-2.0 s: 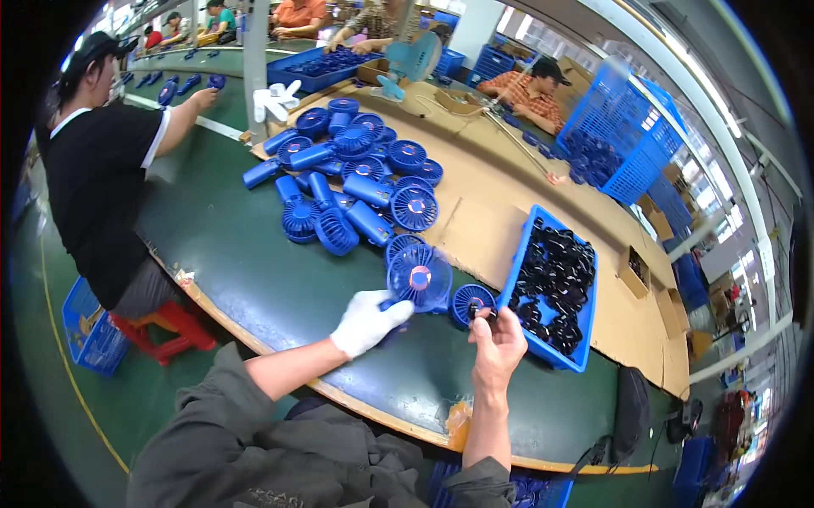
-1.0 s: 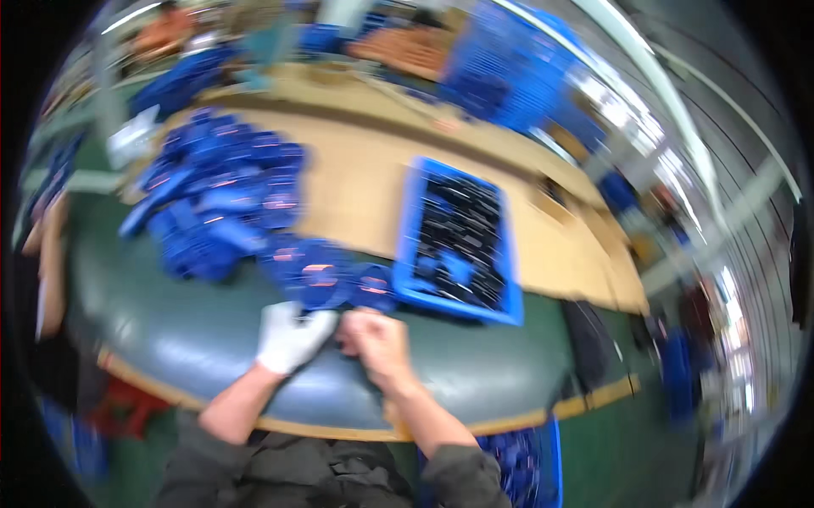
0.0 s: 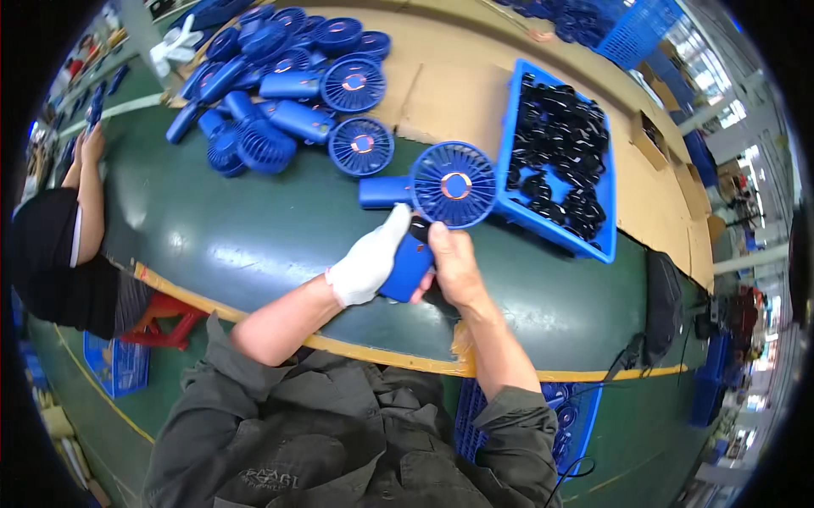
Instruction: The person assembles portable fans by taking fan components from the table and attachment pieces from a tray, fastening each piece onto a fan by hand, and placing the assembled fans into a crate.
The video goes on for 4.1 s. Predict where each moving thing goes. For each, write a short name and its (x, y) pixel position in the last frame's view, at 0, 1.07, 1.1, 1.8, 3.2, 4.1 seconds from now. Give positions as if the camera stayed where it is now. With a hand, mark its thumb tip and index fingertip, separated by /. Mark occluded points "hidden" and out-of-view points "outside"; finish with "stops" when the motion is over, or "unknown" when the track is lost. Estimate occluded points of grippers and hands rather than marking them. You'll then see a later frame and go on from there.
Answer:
blue handheld fan: (436, 216) (524, 342) (526, 372) hidden hidden hidden
blue handheld fan: (397, 192) (397, 192) (397, 192) (437, 188) (469, 266) (415, 190)
small black plastic clip: hidden hidden hidden hidden (540, 150) (513, 192)
left hand: (400, 201)/(433, 251) (403, 226)/(401, 194) (406, 221)/(401, 189) (438, 214)/(411, 199) (450, 286)/(429, 262) (398, 210)/(390, 221)
right hand: (427, 224)/(408, 233) (459, 344)/(477, 330) (472, 374)/(490, 365) (544, 429)/(541, 431) (535, 156)/(543, 144) (506, 205)/(520, 184)

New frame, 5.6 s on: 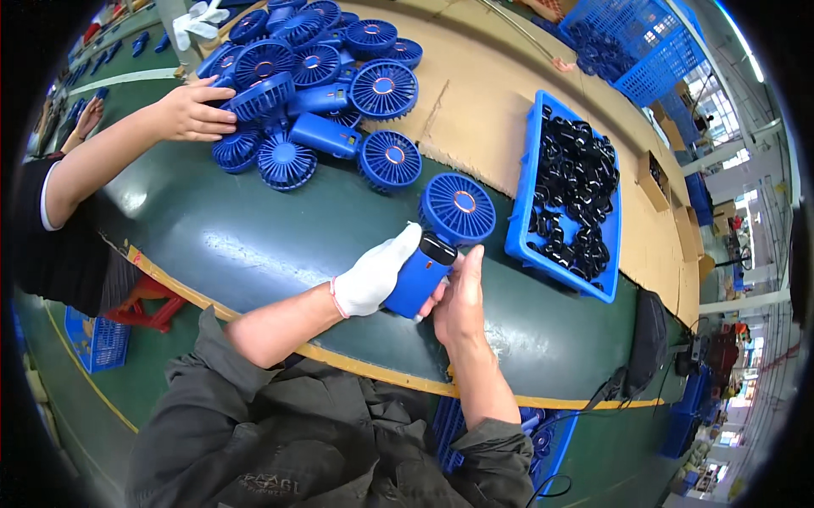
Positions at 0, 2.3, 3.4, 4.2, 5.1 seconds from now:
blue handheld fan: (441, 239) (484, 418) hidden hidden hidden
blue handheld fan: (365, 150) (365, 150) (358, 156) (440, 231) (443, 208)
right hand: (485, 244)/(424, 262) (469, 428)/(468, 433) (551, 209)/(560, 204) (584, 204)/(579, 196) (482, 253)/(490, 247)

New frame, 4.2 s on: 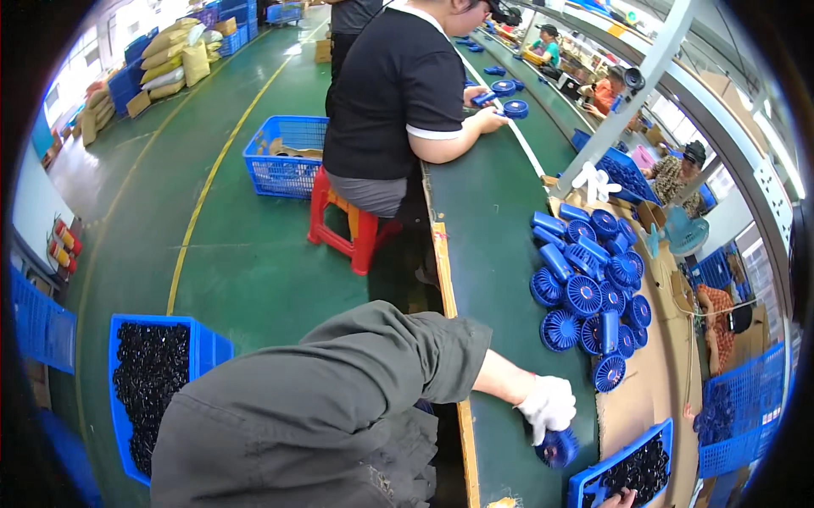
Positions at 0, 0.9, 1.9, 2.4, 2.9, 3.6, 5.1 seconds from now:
blue handheld fan: (555, 438) (602, 436) (596, 419) (591, 446) (597, 453) (597, 466) hidden
blue handheld fan: (561, 328) (561, 328) (561, 328) (561, 328) (561, 328) (561, 328) (575, 416)
small black plastic clip: hidden (583, 458) (569, 455) (562, 452) (568, 459) (578, 467) hidden
left hand: (531, 441)/(549, 419) (575, 450)/(572, 449) (571, 418)/(558, 422) (576, 427)/(559, 461) (578, 440)/(555, 462) (552, 474)/(566, 452) (555, 423)/(573, 399)
right hand: (622, 493)/(623, 487) (579, 464)/(586, 465) (561, 444)/(559, 450) (585, 458)/(558, 437) (567, 450)/(572, 439) (585, 484)/(591, 440) outside

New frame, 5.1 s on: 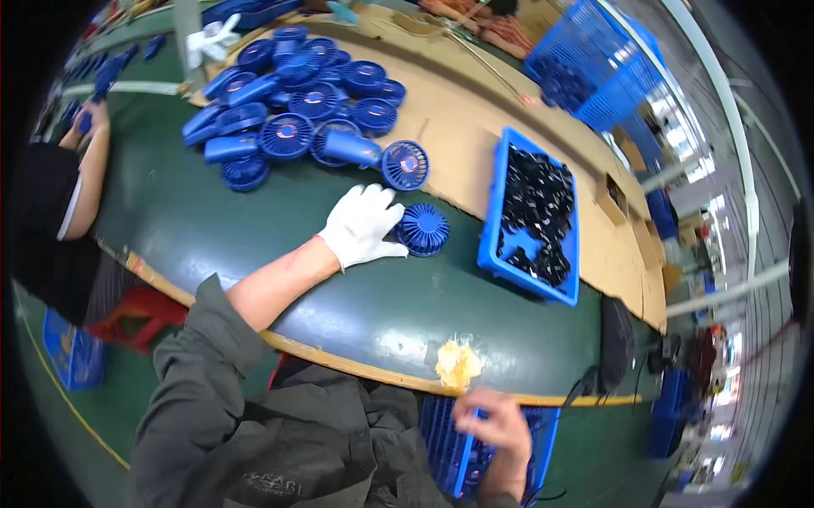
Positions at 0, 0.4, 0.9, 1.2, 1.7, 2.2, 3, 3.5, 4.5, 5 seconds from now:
blue handheld fan: (410, 227) (424, 276) (441, 319) (440, 328) (441, 250) (449, 252) (456, 272) (449, 276) (493, 298) (487, 302)
small black plastic clip: hidden hidden hidden (553, 245) (507, 263) (459, 287) (439, 291) (445, 293) (483, 307) (473, 300)
left hand: (399, 253)/(389, 218) (414, 292)/(402, 271) (426, 339)/(417, 303) (426, 339)/(416, 313) (439, 277)/(424, 278) (452, 296)/(441, 282) (451, 300)/(432, 299) (434, 267)/(448, 306) (454, 293)/(469, 325) (447, 328)/(442, 294)
right hand: (452, 426)/(457, 416) (520, 232)/(528, 234) (549, 225)/(558, 213) (555, 249)/(559, 234) (503, 268)/(506, 263) (456, 298)/(457, 282) (483, 287)/(460, 281) (464, 278)/(437, 283) (471, 327)/(460, 279) (495, 319)/(453, 271)

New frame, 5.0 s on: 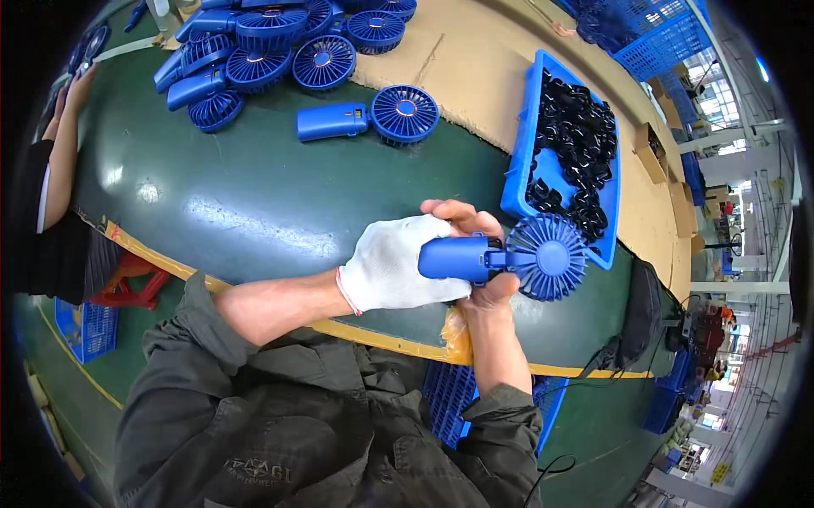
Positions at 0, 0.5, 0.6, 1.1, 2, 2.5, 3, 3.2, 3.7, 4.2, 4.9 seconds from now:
blue handheld fan: (511, 258) (473, 404) (456, 408) hidden hidden hidden hidden hidden hidden hidden hidden
blue handheld fan: (376, 117) (376, 117) (376, 117) (402, 141) (468, 262) (432, 164) (399, 154) (390, 160) (400, 163) (397, 165) (434, 197)
small black plastic clip: hidden hidden hidden hidden hidden (549, 197) (413, 216) (407, 208) (407, 204) (379, 195) (405, 212)
left hand: (459, 284)/(455, 241) (384, 149)/(377, 122) (363, 126)/(351, 88) (380, 169)/(368, 135) (454, 271)/(436, 243) (439, 171)/(432, 201) (383, 172)/(406, 198) (360, 175)/(384, 193) (395, 209)/(383, 197) (397, 194)/(389, 203) (386, 175)/(413, 234)
right hand: (521, 286)/(470, 215) (437, 408)/(443, 381) (435, 417)/(442, 397) (491, 373)/(488, 377) (587, 183)/(590, 179) (541, 205)/(554, 190) (406, 235)/(415, 218) (399, 220)/(398, 206) (402, 217)/(412, 210) (441, 191)/(413, 213) (436, 200)/(399, 210)

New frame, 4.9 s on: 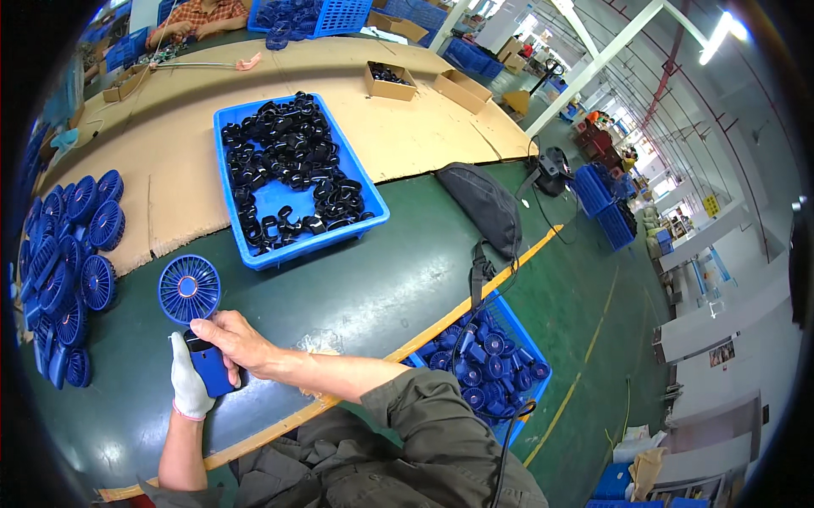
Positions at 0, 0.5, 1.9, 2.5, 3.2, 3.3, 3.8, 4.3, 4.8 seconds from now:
blue handheld fan: (197, 317) (197, 321) (250, 307) hidden hidden hidden hidden hidden hidden
blue handheld fan: (42, 357) (42, 357) (42, 357) (49, 335) (136, 271) (150, 288) (195, 374) (226, 381) (177, 352)
blue handheld fan: hidden hidden hidden hidden (178, 287) (204, 298) stops
left hand: (170, 328)/(220, 347) (173, 332)/(211, 337) (257, 350)/(233, 311) unknown
right hand: (197, 320)/(198, 341) (200, 352)/(190, 305) (229, 353)/(198, 312) (427, 407)/(424, 400) (342, 331)/(342, 343) (296, 238)/(303, 229) (292, 189)/(292, 182) (283, 164)/(289, 142) (243, 244)/(245, 214)

